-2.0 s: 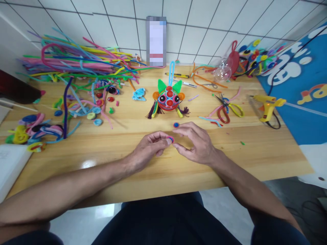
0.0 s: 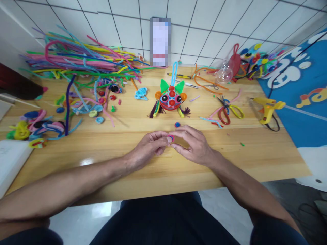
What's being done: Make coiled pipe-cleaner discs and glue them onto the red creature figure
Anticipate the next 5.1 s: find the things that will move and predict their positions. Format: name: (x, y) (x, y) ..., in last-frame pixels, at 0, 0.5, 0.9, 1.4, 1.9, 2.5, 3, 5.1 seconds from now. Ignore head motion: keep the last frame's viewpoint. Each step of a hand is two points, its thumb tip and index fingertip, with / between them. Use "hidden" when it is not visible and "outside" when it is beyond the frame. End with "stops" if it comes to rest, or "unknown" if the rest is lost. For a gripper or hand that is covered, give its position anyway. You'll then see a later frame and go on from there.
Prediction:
left hand: (174, 139)/(171, 142) (175, 138)/(168, 145) (174, 137)/(171, 142) (172, 134)/(169, 143) (174, 139)/(169, 141) (167, 132)/(164, 133) (164, 130)/(162, 134) (168, 112)/(162, 86)
right hand: (172, 144)/(168, 135) (173, 142)/(168, 136) (172, 142)/(168, 135) (174, 142)/(169, 136) (173, 142)/(168, 136) (177, 135)/(172, 133) (184, 128)/(184, 132) unknown

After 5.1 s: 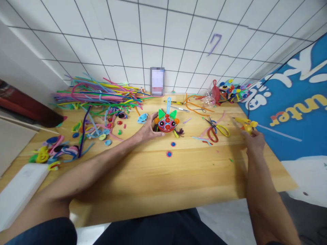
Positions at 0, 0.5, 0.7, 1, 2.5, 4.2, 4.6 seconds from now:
yellow hot glue gun: hidden (244, 124) (253, 114) (215, 116) (190, 123) hidden (236, 125)
left hand: (165, 134)/(160, 113) (166, 132)/(162, 121) (167, 133)/(162, 122) unknown

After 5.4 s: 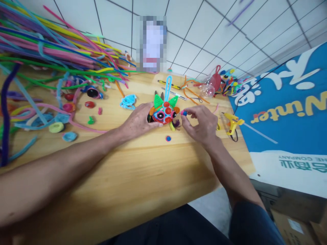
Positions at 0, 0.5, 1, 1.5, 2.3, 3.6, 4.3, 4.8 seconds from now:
blue and pink coiled disc: (184, 113) (177, 101) stops
yellow hot glue gun: (233, 122) (233, 122) (233, 122) (233, 122) (233, 122) (243, 119) (187, 103) (206, 98)
right hand: (184, 117)/(183, 113) (177, 103)/(175, 100) (176, 103)/(174, 98) (176, 101)/(175, 101) (174, 100)/(174, 102) (233, 118)/(234, 122) (187, 112)/(184, 110) (198, 110)/(196, 104)

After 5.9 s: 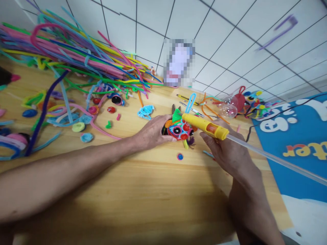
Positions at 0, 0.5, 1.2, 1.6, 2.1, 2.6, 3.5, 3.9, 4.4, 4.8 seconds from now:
blue and pink coiled disc: (180, 157) (180, 157) (180, 157) (180, 157) (180, 157) (180, 157) (189, 140) (179, 115) stops
yellow hot glue gun: (206, 126) (207, 126) (206, 126) (245, 132) (294, 165) (263, 159) stops
right hand: (203, 133)/(204, 133) (202, 133)/(203, 134) (202, 133)/(205, 135) (227, 143)/(223, 136) (282, 160)/(278, 164) unknown

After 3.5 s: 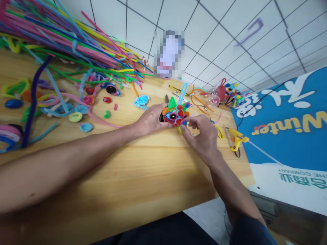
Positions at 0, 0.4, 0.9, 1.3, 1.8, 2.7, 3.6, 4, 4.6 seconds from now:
blue and pink coiled disc: (184, 123) (174, 103) (173, 103) (174, 104) (172, 104) hidden (173, 105) (174, 105) (173, 102)
left hand: (173, 125)/(171, 111) (171, 125)/(171, 111) (171, 126)/(171, 110) (171, 126)/(171, 110) (171, 126)/(171, 107) (181, 105)/(172, 104) (178, 105)/(171, 108) (180, 105)/(172, 108) (170, 85)/(167, 92)
right hand: (182, 125)/(182, 124) (174, 104)/(173, 102) (175, 105)/(175, 98) (174, 103)/(173, 99) (180, 102)/(180, 96) (180, 133)/(186, 122) (187, 111)/(184, 110) (200, 90)/(199, 95) outside

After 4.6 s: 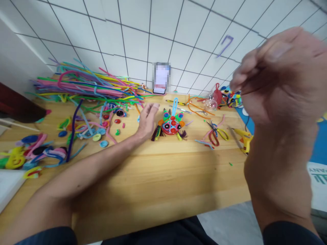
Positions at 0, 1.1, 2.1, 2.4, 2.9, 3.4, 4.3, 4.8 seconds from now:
left hand: (159, 103)/(160, 108) (67, 101)/(75, 115) (193, 196)/(191, 194) (188, 194)/(192, 187) (209, 233)/(210, 222) (210, 190)/(201, 192) (184, 172)/(176, 177) (184, 226)/(195, 231)
right hand: (251, 59)/(259, 68) outside/(326, 160) (176, 188)/(175, 183) (198, 162)/(199, 168) (179, 175)/(188, 188) (183, 219)/(176, 217) (192, 127)/(193, 124) (199, 150)/(199, 149)

